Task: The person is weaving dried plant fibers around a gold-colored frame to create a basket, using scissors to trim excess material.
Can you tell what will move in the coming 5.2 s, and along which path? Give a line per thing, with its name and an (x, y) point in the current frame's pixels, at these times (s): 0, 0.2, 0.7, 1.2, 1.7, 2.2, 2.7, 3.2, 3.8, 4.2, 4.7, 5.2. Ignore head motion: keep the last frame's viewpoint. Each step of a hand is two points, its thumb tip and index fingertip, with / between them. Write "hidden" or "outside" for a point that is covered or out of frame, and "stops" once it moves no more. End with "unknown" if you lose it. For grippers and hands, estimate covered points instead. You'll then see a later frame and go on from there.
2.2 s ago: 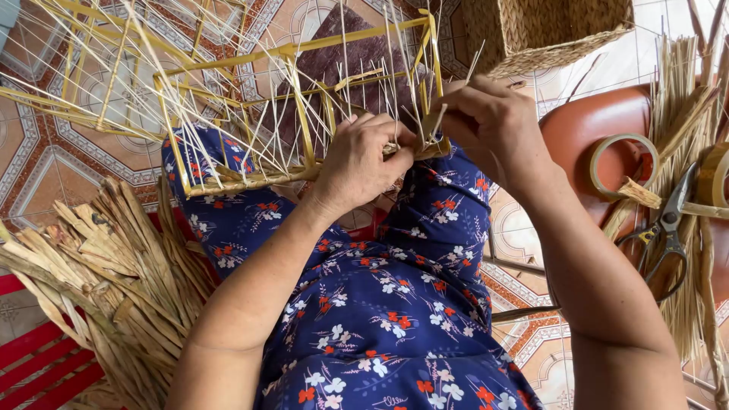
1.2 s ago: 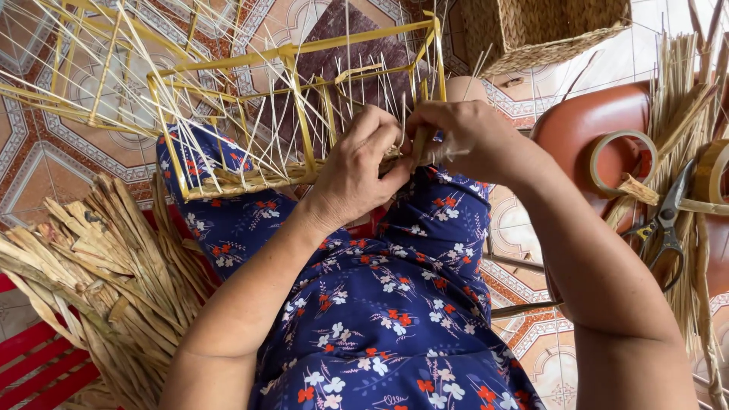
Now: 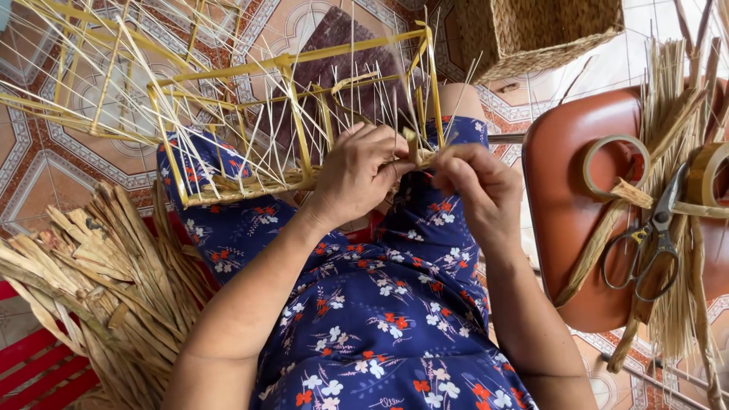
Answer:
dried fiber weaving strand: (426, 162) (420, 155) (437, 149) (437, 144) (437, 135) (440, 149) (421, 140) (434, 177) (430, 157) (429, 144) (440, 149) (422, 141)
left hand: (413, 167)/(403, 158) (415, 159)/(405, 164) (420, 157)/(414, 155) (417, 152)/(413, 151) (429, 165)/(417, 147) (429, 171)/(410, 145) (415, 149)/(406, 150) (414, 142)/(403, 144) (432, 171)/(424, 146) (432, 157)/(422, 155) (428, 176)/(415, 148) (425, 163)/(412, 147)
right hand: (451, 161)/(440, 164) (425, 161)/(429, 156) (451, 133)/(436, 121) (452, 137)/(441, 118) (443, 145)/(438, 132) (442, 159)/(439, 149) (463, 144)/(471, 138) (456, 192)/(454, 200) (469, 144)/(456, 155) (444, 135)/(440, 121) (442, 145)/(444, 133) (430, 145)/(450, 140)

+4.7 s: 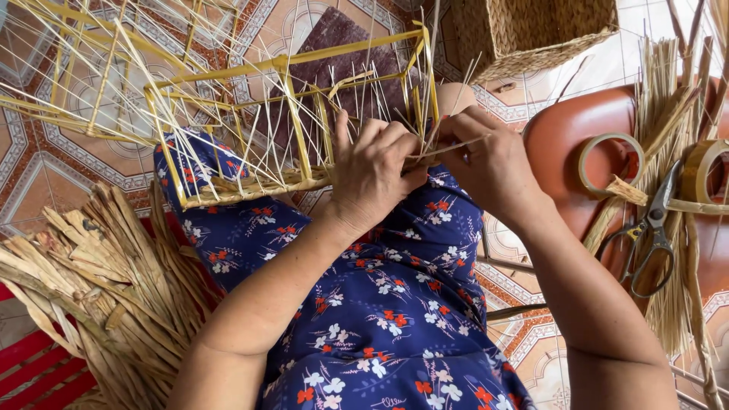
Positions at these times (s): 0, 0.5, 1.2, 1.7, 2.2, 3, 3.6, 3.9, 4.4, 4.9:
dried fiber weaving strand: (439, 150) (421, 142) (426, 165) (444, 160) (427, 141) (434, 165) (417, 174) (424, 153) (423, 156) (436, 156)
left hand: (426, 177)/(413, 149) (424, 164)/(410, 148) (423, 154)/(408, 159) (425, 156)/(419, 157) (438, 160)/(418, 154) (430, 173)/(416, 144) (441, 175)/(415, 142) (425, 159)/(415, 145) (424, 158)/(410, 157) (424, 168)/(423, 156)
right hand: (440, 146)/(442, 134) (429, 146)/(449, 141) (429, 180)/(441, 169) (463, 156)/(476, 151) (457, 141)/(442, 130) (441, 143)/(447, 135) (431, 150)/(434, 144) (449, 167)/(433, 145) (426, 168)/(436, 163) (448, 147)/(458, 137)

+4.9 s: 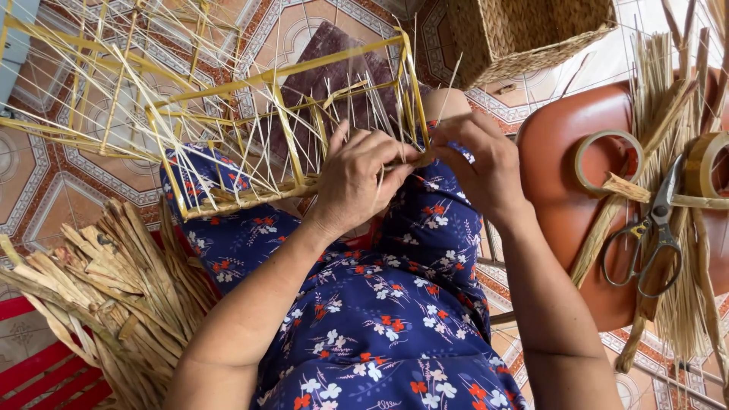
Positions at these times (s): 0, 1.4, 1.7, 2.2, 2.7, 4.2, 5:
gold basket frame with woven base: (290, 132) (283, 135) (279, 146) (268, 145) (282, 137) (264, 145) (241, 172)
dried fiber weaving strand: (423, 158) (409, 159) (368, 158) hidden hidden hidden (338, 190)
left hand: (412, 171)/(410, 159) (410, 164)/(398, 147) (371, 175)/(345, 152) (360, 147)/(346, 131) (339, 107)/(319, 56) (170, 159)/(188, 149) (186, 248)/(185, 238)
right hand: (434, 149)/(442, 139) (432, 152)/(439, 147) (412, 174)/(411, 142) (401, 131)/(404, 115) (411, 89)/(405, 74) (266, 152)/(245, 96) (451, 172)/(450, 164)

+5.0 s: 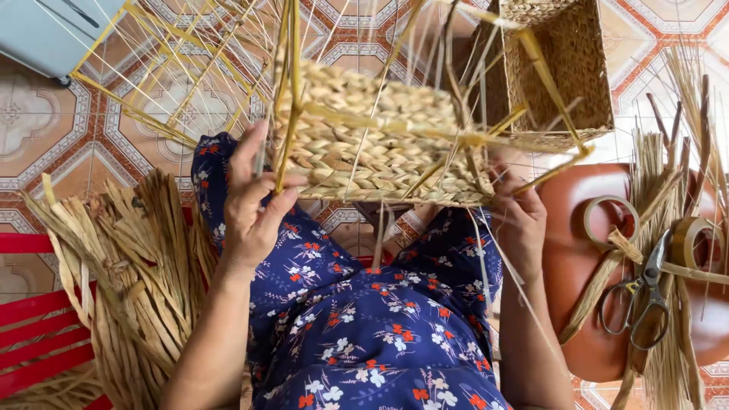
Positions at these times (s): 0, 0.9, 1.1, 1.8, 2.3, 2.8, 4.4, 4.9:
gold basket frame with woven base: (387, 131) (399, 181) (411, 182) (400, 200) (369, 201) (369, 195) (373, 210) (373, 210)
dark-handled scissors: (649, 279) (649, 279) (649, 279) (645, 304) (552, 364) (491, 274) (480, 250) (496, 238)
dried fiber weaving strand: (456, 97) (456, 97) (456, 97) (456, 97) (394, 166) (396, 160) (487, 153) hidden
left hand: (293, 194)/(299, 183) (312, 287)/(314, 277) (298, 299)/(305, 292) (303, 258)/(333, 230) (459, 225)/(465, 217) (476, 214)/(480, 209) (473, 137)/(455, 141) unknown
right hand: (503, 198)/(504, 191) (504, 240)/(500, 228) (546, 265)/(552, 242) (627, 331)/(664, 315) (533, 392)/(554, 341) (483, 306)/(502, 271) (474, 283)/(489, 254) (494, 276)/(503, 253)

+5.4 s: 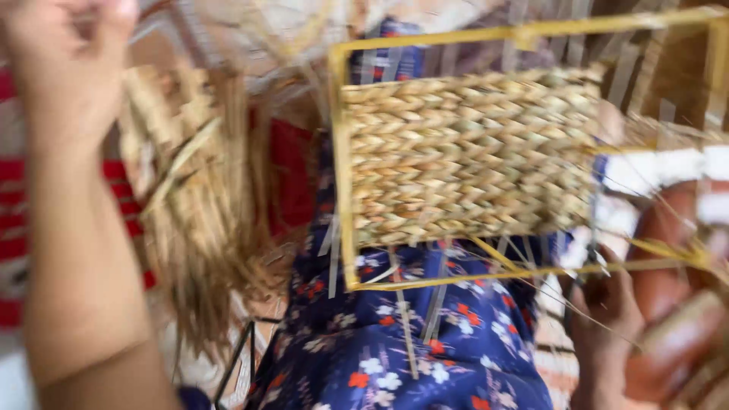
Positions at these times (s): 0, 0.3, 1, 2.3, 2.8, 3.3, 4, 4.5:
gold basket frame with woven base: (469, 159) (469, 159) (450, 171) (457, 163) stops
dark-handled scissors: (593, 253) (559, 253) (547, 244) (548, 254) (545, 260) (540, 253) (525, 243) (522, 239)
left hand: (125, 26)/(121, 14) (529, 171)/(548, 157) (541, 171)/(541, 170) (517, 202)/(516, 193) (507, 162)/(508, 159) (500, 189)/(496, 187) (495, 195)/(494, 187) (494, 192)/(494, 186)
right hand: (563, 277)/(595, 252) (545, 288)/(578, 251) (531, 281)/(563, 247) (532, 289)/(564, 254) (537, 302)/(559, 260) (534, 295)/(548, 252) (522, 288)/(535, 246) (518, 286)/(533, 242)

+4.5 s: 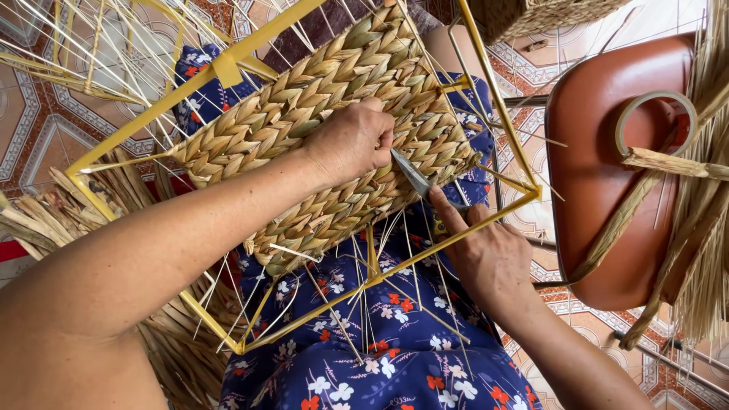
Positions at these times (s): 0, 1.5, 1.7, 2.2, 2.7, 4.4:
gold basket frame with woven base: (333, 141) (340, 152) (338, 152) (331, 151) (332, 151) (325, 165)
dark-handled scissors: (427, 190) (430, 175) (424, 172) (455, 177) (450, 175) (429, 171)
left hand: (383, 155)/(377, 150) (385, 121)/(381, 112) (387, 125)/(383, 115) (363, 73)/(360, 68) (396, 97)/(384, 100) unknown
right hand: (445, 236)/(435, 189) (434, 223)/(439, 172) (430, 219)/(429, 166) (446, 227)/(462, 173) (448, 225)/(460, 168) (430, 221)/(437, 167)

